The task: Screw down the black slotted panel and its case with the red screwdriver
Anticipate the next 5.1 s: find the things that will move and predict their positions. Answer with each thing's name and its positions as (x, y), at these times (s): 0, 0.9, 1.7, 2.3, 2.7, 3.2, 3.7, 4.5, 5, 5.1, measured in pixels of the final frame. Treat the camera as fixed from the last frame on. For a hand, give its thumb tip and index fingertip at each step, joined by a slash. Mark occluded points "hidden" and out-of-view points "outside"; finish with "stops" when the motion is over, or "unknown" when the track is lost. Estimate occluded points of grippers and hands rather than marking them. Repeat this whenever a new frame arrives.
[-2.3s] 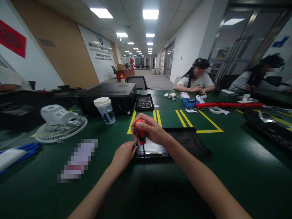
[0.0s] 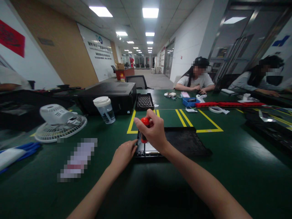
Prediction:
right hand: (136, 120)/(148, 124) (137, 121)/(148, 127) (136, 123)/(132, 121) (145, 118)/(141, 127) (145, 120)/(136, 126) (142, 121)/(136, 126) (142, 122)/(137, 125) (141, 121)/(140, 122) (140, 121)/(142, 121) (140, 121)/(142, 122)

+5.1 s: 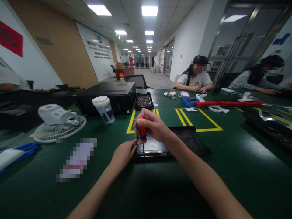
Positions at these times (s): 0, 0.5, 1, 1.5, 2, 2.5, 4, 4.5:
right hand: (138, 121)/(141, 121) (135, 123)/(141, 122) (134, 123)/(142, 123) (134, 122)/(144, 123) (134, 121)/(148, 124) (134, 119)/(151, 125) (136, 118)/(136, 124) (137, 120)/(136, 122)

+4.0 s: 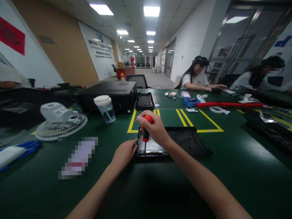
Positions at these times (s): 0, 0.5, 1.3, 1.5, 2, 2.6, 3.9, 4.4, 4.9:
right hand: (139, 118)/(138, 123) (140, 120)/(139, 121) (146, 119)/(138, 127) (147, 118)/(139, 125) (147, 119)/(139, 125) (144, 122)/(138, 126) (141, 126)/(140, 124) (140, 127)/(144, 123) (137, 132)/(145, 124)

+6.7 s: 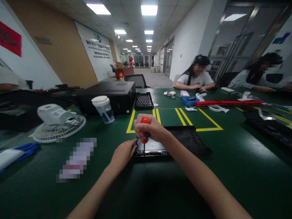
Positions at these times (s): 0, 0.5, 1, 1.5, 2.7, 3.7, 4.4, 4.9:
right hand: (137, 126)/(140, 128) (140, 123)/(136, 133) (142, 121)/(137, 129) (136, 125)/(131, 131) (133, 126)/(130, 128) (129, 128)/(134, 125) (129, 127)/(136, 125) (130, 127)/(139, 125)

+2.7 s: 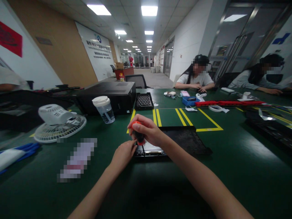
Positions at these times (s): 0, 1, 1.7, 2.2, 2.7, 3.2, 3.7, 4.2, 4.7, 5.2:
red and black screwdriver: (141, 139) (141, 138) (142, 138) (142, 138) (143, 138) (143, 138) (144, 138) (145, 138) (145, 137) (147, 135)
right hand: (134, 127)/(131, 128) (130, 128)/(135, 125) (130, 127)/(137, 125) (131, 127)/(140, 125) (131, 125)/(142, 125) (133, 125)/(144, 127) (134, 122)/(148, 128) (135, 122)/(148, 129) (135, 123)/(145, 125) (138, 120)/(135, 119)

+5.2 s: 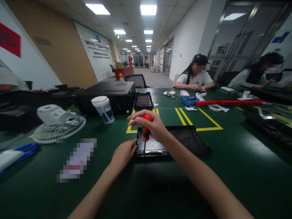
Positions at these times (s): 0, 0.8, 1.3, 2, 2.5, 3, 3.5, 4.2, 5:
red and black screwdriver: (146, 135) (143, 136) (142, 137) (143, 136) (142, 137) (143, 137) (142, 136) (140, 138) (139, 138)
right hand: (137, 120)/(134, 119) (143, 115)/(136, 125) (142, 117)/(135, 126) (142, 118)/(136, 123) (137, 123)/(137, 123) (138, 122)/(139, 122) (135, 123)/(139, 122) (131, 125)/(139, 124) (126, 126)/(138, 126)

